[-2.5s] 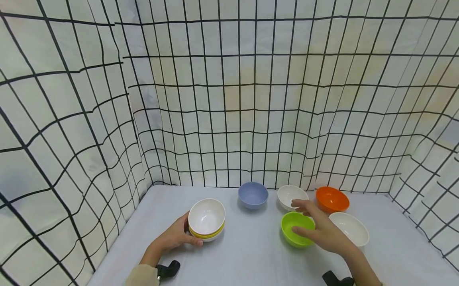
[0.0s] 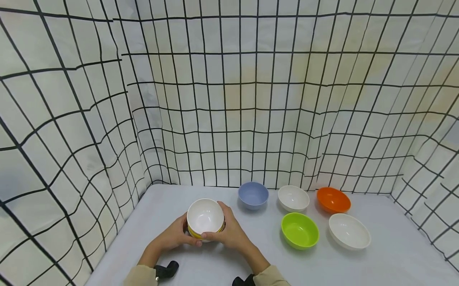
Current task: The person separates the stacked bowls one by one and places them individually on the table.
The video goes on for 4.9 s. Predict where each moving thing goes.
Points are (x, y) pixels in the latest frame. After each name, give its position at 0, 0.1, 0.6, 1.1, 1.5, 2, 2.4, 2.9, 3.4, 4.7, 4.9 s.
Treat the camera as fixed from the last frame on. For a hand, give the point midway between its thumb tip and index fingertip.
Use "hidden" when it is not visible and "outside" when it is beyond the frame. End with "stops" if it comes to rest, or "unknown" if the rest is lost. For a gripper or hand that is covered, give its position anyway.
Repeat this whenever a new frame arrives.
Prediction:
white bowl: (205, 217) (205, 217) (205, 217) (206, 217) (205, 217) (205, 217) (205, 217) (207, 216) (212, 213) (221, 209) (226, 209)
right hand: (202, 216) (202, 216) (201, 216) (202, 217) (202, 218) (201, 217) (200, 217) (201, 215) (205, 212) (216, 209) (221, 208)

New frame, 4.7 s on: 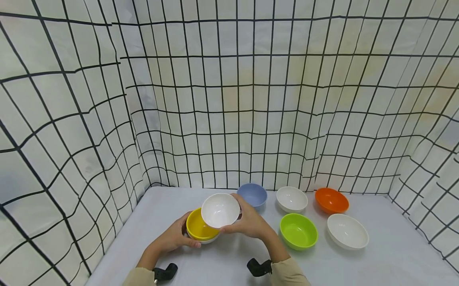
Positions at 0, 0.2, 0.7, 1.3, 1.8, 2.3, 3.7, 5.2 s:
white bowl: (220, 211) (225, 211) (238, 211) (245, 216) (246, 223) (246, 229) (254, 227) (255, 227)
right hand: (214, 211) (219, 210) (232, 210) (239, 214) (241, 220) (241, 226) (250, 230) (229, 218)

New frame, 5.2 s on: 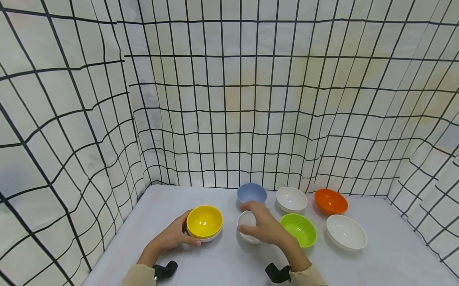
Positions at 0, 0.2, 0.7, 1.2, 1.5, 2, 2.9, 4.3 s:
right hand: (229, 217) (222, 218) (206, 226) (203, 227) (203, 225) (199, 223) (197, 220) (205, 212)

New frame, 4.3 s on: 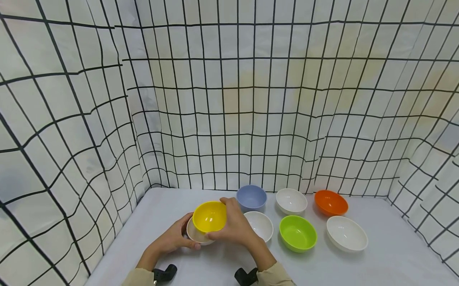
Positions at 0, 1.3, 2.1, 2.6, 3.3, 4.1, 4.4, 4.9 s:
yellow bowl: (210, 218) (222, 211) (219, 216) (213, 224) (214, 229) stops
white bowl: (202, 232) (203, 222) (207, 208) (210, 203) (212, 202) stops
left hand: (194, 226) (193, 220) (194, 208) (193, 205) (196, 205) stops
right hand: (204, 215) (216, 207) (213, 211) (208, 218) (208, 224) stops

